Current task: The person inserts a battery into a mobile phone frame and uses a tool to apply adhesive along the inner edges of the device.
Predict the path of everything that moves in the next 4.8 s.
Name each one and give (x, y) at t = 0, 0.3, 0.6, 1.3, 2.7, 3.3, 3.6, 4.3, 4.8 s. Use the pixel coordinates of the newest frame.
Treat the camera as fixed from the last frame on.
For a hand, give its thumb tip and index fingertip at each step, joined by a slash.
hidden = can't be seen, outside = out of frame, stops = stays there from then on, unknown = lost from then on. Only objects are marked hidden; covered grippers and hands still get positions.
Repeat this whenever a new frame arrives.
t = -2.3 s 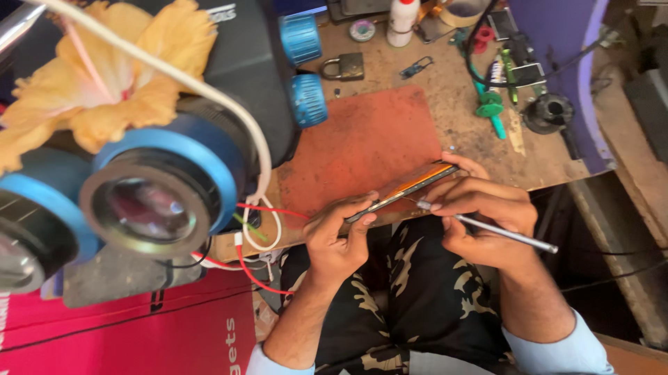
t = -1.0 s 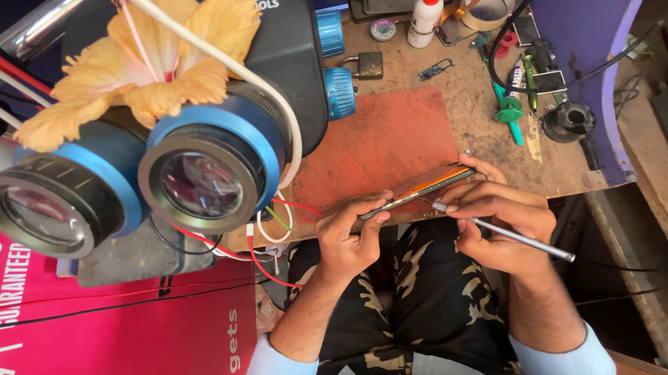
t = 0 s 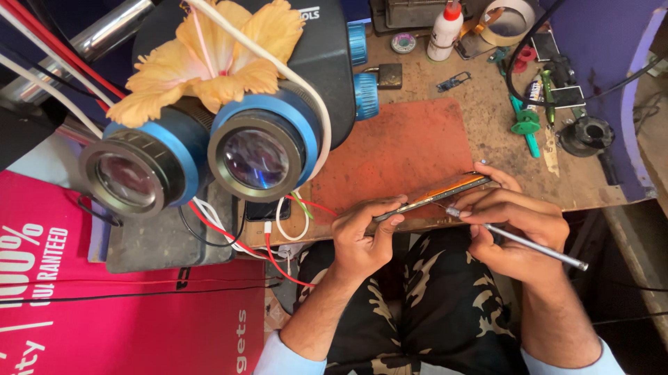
opened smartphone with exposed battery: (432, 196) (432, 199) (431, 198) (431, 198) (431, 191) (433, 205) (445, 237) (450, 373) outside
silver metal precision tool: (516, 239) (515, 241) (512, 237) (509, 235) (533, 162) (506, 148) (506, 148) (506, 148) hidden
left hand: (400, 212)/(395, 204) (400, 214)/(397, 205) (399, 214)/(396, 204) (396, 211)/(395, 201) (391, 206)/(391, 193) (389, 213)/(398, 203) (392, 242)/(384, 222) outside/(441, 336) outside
right hand: (472, 223)/(471, 220) (471, 225)/(470, 223) (469, 225)/(466, 221) (469, 227)/(466, 223) (531, 173)/(528, 156) (471, 205)/(479, 180) (498, 240)/(502, 246) outside outside

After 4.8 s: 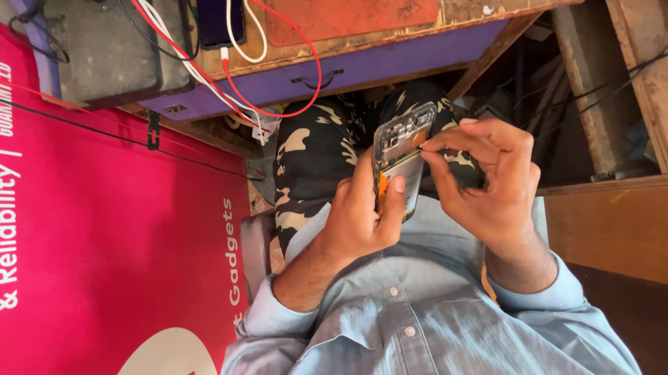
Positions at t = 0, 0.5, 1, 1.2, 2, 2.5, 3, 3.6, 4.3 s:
opened smartphone with exposed battery: (403, 162) (407, 176) (410, 179) (408, 177) (406, 182) (410, 191) (409, 192) (411, 191) (420, 188)
left hand: (399, 180)/(390, 142) (401, 186)/(395, 142) (404, 189)/(400, 155) (404, 187)/(399, 150) (372, 175)/(400, 153) (375, 177)/(385, 193) (376, 182)/(391, 187) (385, 189)/(389, 195) (395, 198)/(389, 206)
right hand: (428, 150)/(472, 122) (436, 160)/(459, 125) (433, 164)/(469, 158) (437, 155)/(465, 142) (443, 162)/(440, 153) (441, 177)/(447, 171) (445, 177)/(443, 170) (435, 176)/(440, 168) (442, 181)/(448, 176)

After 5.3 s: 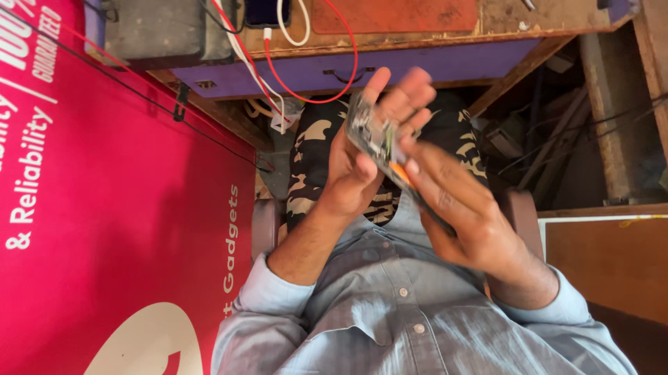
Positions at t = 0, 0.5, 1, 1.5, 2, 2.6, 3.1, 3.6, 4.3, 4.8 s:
opened smartphone with exposed battery: (395, 165) (396, 176) (408, 188) (408, 190) (409, 190) (413, 193) (413, 195) stops
left hand: (362, 167)/(380, 81) (384, 176)/(364, 145) (414, 175)/(383, 154) (417, 176)/(387, 155) (422, 172)/(397, 153) (417, 177)/(386, 159) (421, 180)/(388, 161) stops
right hand: (423, 197)/(407, 160) (426, 228)/(418, 179) (437, 194)/(436, 196) (435, 195)/(441, 199) (436, 195)/(441, 196) (441, 196)/(444, 201) (438, 199)/(445, 205) (439, 202)/(446, 207) (440, 203)/(449, 209) (442, 201)/(452, 205)

